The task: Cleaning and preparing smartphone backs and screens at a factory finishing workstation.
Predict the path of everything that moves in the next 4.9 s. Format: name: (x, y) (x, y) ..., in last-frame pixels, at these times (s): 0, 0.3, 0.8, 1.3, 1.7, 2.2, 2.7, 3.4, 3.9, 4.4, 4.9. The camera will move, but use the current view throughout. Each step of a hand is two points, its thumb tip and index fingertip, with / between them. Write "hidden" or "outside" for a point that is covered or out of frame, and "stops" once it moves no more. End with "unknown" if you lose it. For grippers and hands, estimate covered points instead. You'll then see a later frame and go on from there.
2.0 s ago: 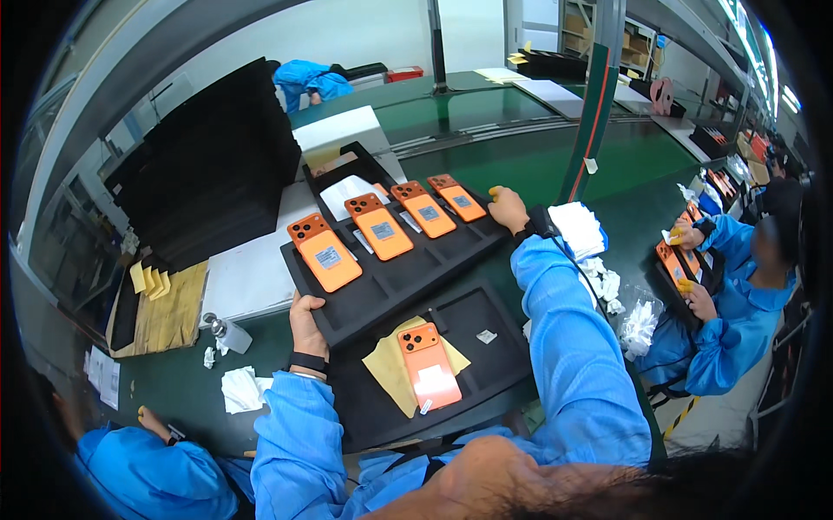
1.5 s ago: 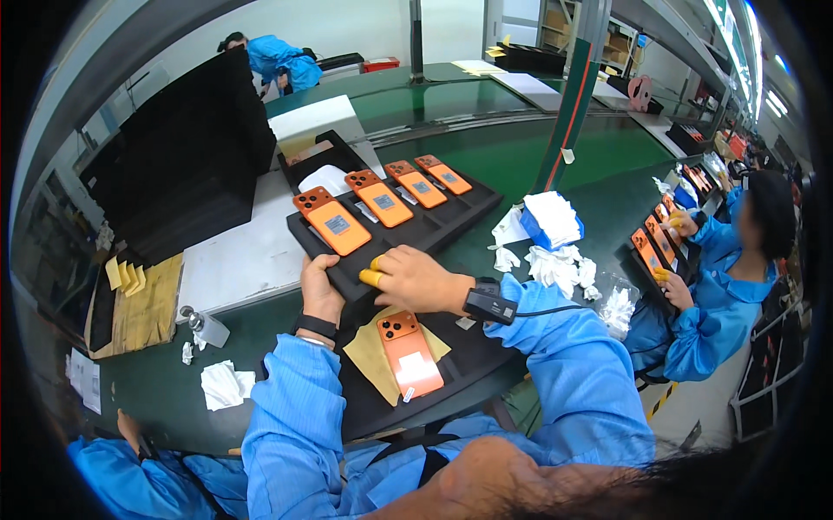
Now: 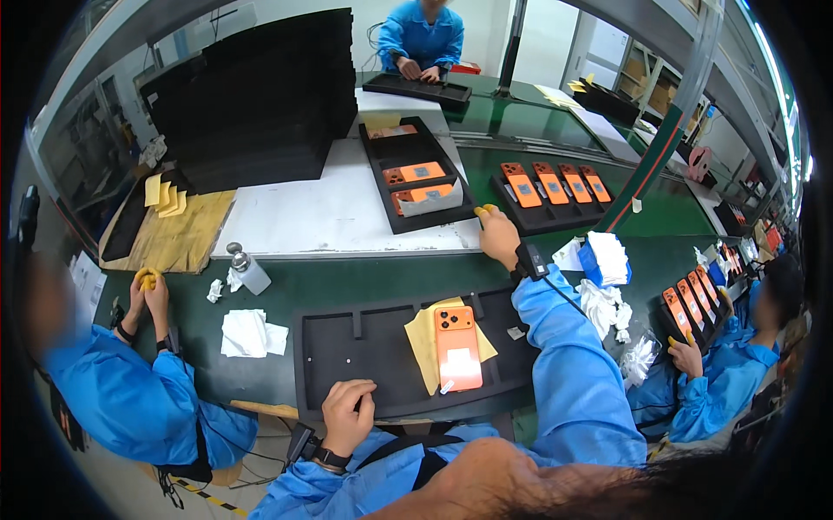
left hand: (367, 398)/(373, 391) (370, 398)/(375, 392) (374, 399)/(379, 394) (379, 400)/(382, 395) (381, 397)/(385, 391) (376, 396)/(381, 386) (375, 385)/(373, 371) (386, 388)/(388, 382) stops
right hand: (486, 232)/(480, 215) (477, 247)/(472, 231) (482, 301)/(481, 284) (490, 378)/(491, 361) (497, 372)/(498, 357) (498, 376)/(497, 362) (489, 373)/(490, 362) (495, 373)/(494, 360) stops

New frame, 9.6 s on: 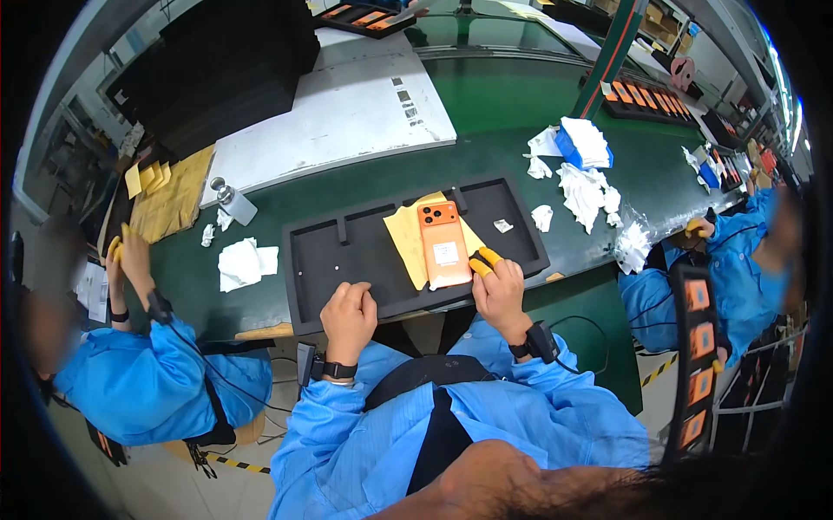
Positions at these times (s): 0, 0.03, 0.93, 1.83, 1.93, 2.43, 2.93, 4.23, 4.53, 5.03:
orange smartphone: (442, 244) (442, 244) (442, 244) (437, 267) (437, 266) (435, 270) (444, 266) (420, 265) (418, 268) (379, 267)
small white paper slip: hidden hidden hidden hidden hidden hidden hidden (424, 274) (424, 275) (456, 247)
left hand: (367, 296)/(369, 291) (366, 297)/(368, 292) (357, 316)/(348, 285) (449, 312)/(446, 273) (446, 309)/(436, 265) (440, 292)/(422, 253) (430, 278)/(418, 249) (407, 274)/(398, 242) (406, 272)/(396, 245) (365, 276)/(351, 250)
right hand: (476, 279)/(477, 266) (476, 281)/(476, 267) (474, 295)/(480, 295) (465, 289)/(469, 287) (464, 288)/(469, 288) (449, 301)/(454, 278) (448, 292)/(461, 261) (441, 283)/(455, 263) (441, 279)/(450, 256) (469, 255)/(470, 242)

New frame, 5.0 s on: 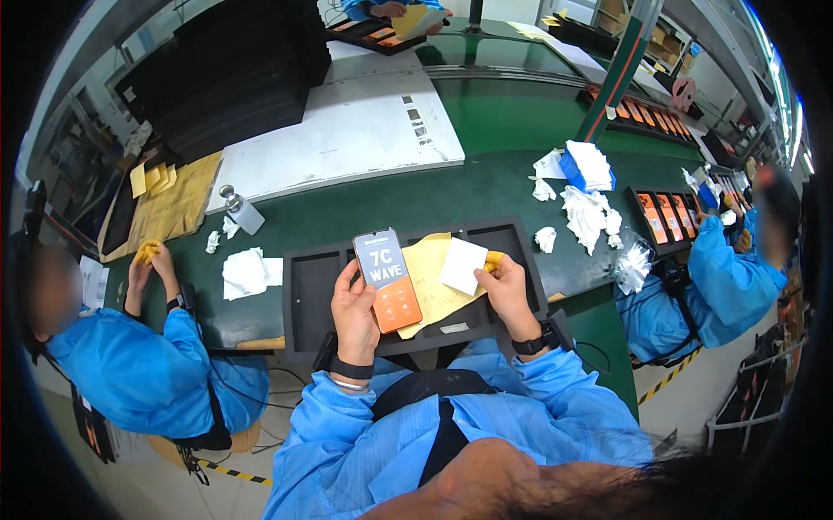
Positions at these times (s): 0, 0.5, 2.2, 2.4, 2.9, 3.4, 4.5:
orange smartphone: (387, 281) (383, 284) (385, 257) (407, 243) (436, 243) stops
yellow paper sheet: (431, 282) (431, 282) (429, 269) (402, 275) stops
left hand: (373, 290)/(360, 263) (366, 294)/(342, 268) (373, 263)/(346, 234) (408, 263)/(383, 226) (438, 311)/(439, 280) (452, 325)/(450, 305) (449, 327)/(448, 308)
right hand: (476, 273)/(477, 260) (472, 276)/(470, 266) (423, 299)/(434, 272) (413, 284)/(420, 256) (440, 262)/(451, 255) (451, 270)/(459, 246) (452, 268)/(458, 247)

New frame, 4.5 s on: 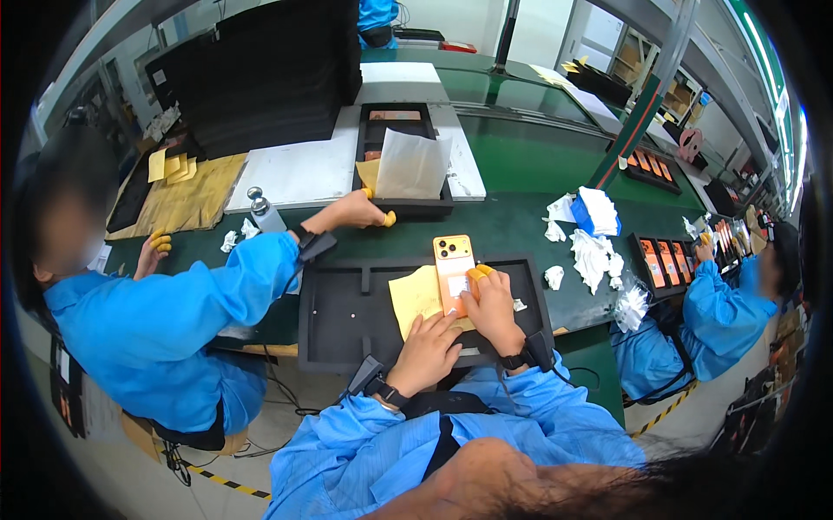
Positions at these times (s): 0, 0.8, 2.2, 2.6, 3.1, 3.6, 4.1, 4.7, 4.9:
left hand: (460, 351)/(460, 334) (457, 351)/(459, 334) (461, 346)/(462, 330) (461, 347)/(462, 331) (461, 347)/(462, 330) (456, 349)/(459, 336) (450, 348)/(453, 337) (447, 345)/(448, 320) (451, 349)/(452, 318)
right hand: (466, 297)/(474, 278) (467, 297)/(472, 279) (471, 295)/(476, 276) (473, 295)/(476, 277) (473, 295)/(476, 277) (473, 295)/(476, 282) (471, 301)/(475, 287) (468, 326)/(468, 301) (470, 326)/(469, 305)

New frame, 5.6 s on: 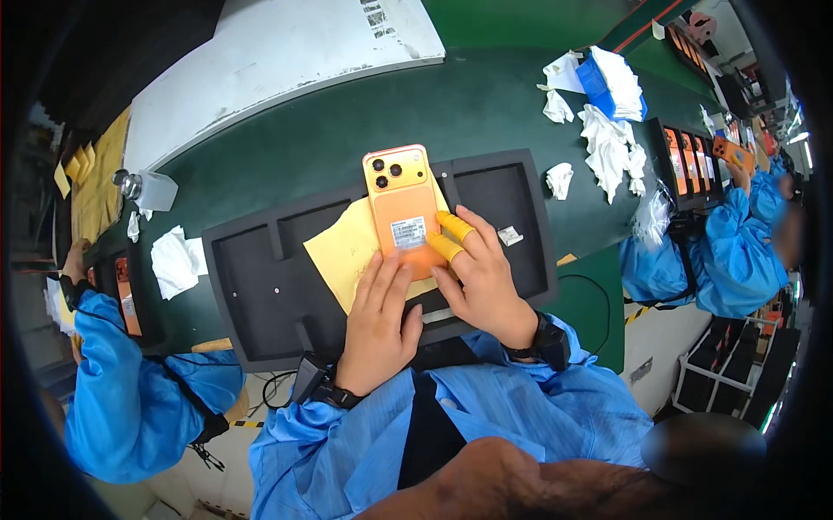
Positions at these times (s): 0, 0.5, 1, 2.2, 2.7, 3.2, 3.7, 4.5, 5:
orange smartphone: (406, 212) (409, 214) (413, 209) (412, 209) (425, 216) stops
yellow paper sheet: (353, 251) (353, 251) (353, 251) (381, 265) (388, 252) (373, 253) stops
left hand: (412, 313)/(410, 268) (393, 301)/(364, 244) (391, 280)/(362, 224) (374, 226)/(367, 206) (372, 222)/(369, 220) (335, 220)/(333, 221) (282, 232)/(280, 230) (166, 307)/(167, 301) (361, 286)/(357, 285)
right hand: (440, 273)/(436, 242) (421, 285)/(415, 255) (415, 271)/(423, 235) (413, 268)/(434, 213) (440, 265)/(467, 195) (438, 265)/(469, 194) (440, 262)/(464, 197) (441, 262)/(455, 206) (439, 263)/(452, 201)

